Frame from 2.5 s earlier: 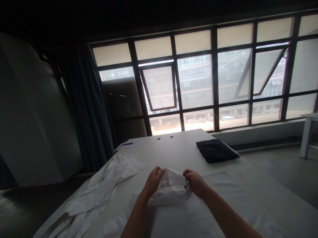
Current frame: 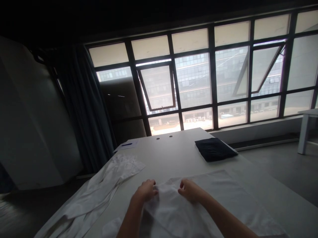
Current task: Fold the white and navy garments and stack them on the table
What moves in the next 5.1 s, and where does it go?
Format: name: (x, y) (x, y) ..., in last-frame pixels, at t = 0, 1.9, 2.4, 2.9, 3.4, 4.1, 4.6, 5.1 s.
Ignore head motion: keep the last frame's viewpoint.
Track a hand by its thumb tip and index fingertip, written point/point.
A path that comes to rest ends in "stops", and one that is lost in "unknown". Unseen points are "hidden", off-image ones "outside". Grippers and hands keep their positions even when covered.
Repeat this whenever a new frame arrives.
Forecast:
right hand: (180, 191)/(181, 192) (177, 196)/(174, 188) (171, 181)/(170, 179) (170, 179)/(167, 178) (170, 178)/(167, 177) (167, 182)/(168, 176) (200, 214)/(193, 193) (225, 212)/(219, 193)

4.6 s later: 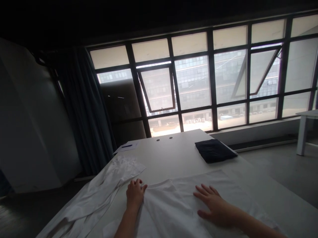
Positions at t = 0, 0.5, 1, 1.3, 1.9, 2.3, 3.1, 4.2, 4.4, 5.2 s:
white long-sleeved shirt: (186, 215) (187, 213) (184, 204) stops
left hand: (144, 185)/(141, 184) (156, 218)/(148, 202) (154, 193)/(149, 184) (161, 203)/(165, 194) outside/(184, 210) outside/(190, 229) outside/(191, 211) (171, 185)/(164, 177) (163, 179)/(154, 174) (178, 178)/(170, 171)
right hand: (201, 215)/(194, 194) (225, 213)/(220, 194) (210, 189)/(208, 178) (213, 197)/(216, 202) (211, 229)/(213, 230) (209, 221)/(213, 221) (218, 233)/(219, 227) (198, 237)/(188, 225) stops

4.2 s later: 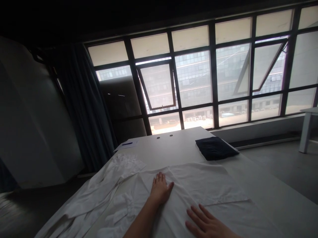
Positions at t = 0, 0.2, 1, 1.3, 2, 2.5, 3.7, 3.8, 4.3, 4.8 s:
white long-sleeved shirt: (185, 202) (186, 201) (185, 201) (186, 203) (183, 202) (185, 202) (181, 200) (181, 201) (180, 194) (182, 191)
left hand: (171, 182)/(163, 175) (163, 177)/(153, 172) (177, 176)/(170, 169) (186, 184)/(182, 174) (229, 234)/(232, 230) outside/(189, 206) (133, 186)/(130, 188) (133, 186)/(130, 189) (132, 178)/(132, 181) (162, 175)/(160, 168)
right hand: (197, 236)/(187, 224) (197, 235)/(188, 224) (197, 235)/(188, 224) (197, 234)/(191, 227) (219, 197)/(223, 211) (201, 237)/(191, 216) (216, 163)/(213, 160) (216, 163)/(212, 159) (216, 156)/(209, 149) (191, 171)/(188, 164)

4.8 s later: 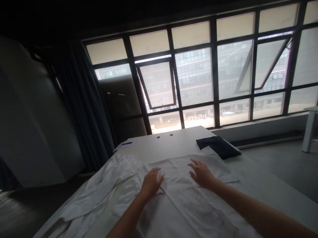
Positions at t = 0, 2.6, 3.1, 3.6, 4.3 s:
white long-sleeved shirt: (183, 193) (182, 198) stops
left hand: (161, 176)/(160, 169) (145, 234)/(146, 225) (150, 215)/(147, 217) (145, 210)/(147, 200) outside/(143, 208)
right hand: (192, 172)/(189, 164) outside/(159, 237) outside (156, 223)/(159, 225) (174, 205)/(175, 198)

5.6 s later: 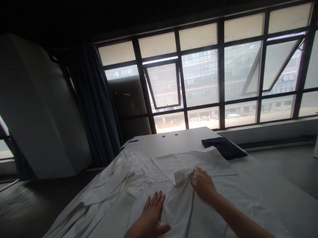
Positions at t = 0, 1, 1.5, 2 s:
white long-sleeved shirt: (189, 194) (187, 192) (187, 194) (184, 201)
left hand: (165, 233)/(165, 196) (168, 222)/(167, 194) outside/(165, 199) (169, 221)/(164, 215)
right hand: (193, 180)/(193, 170) (193, 144)/(193, 146) (199, 168)/(200, 163) (204, 176)/(205, 176)

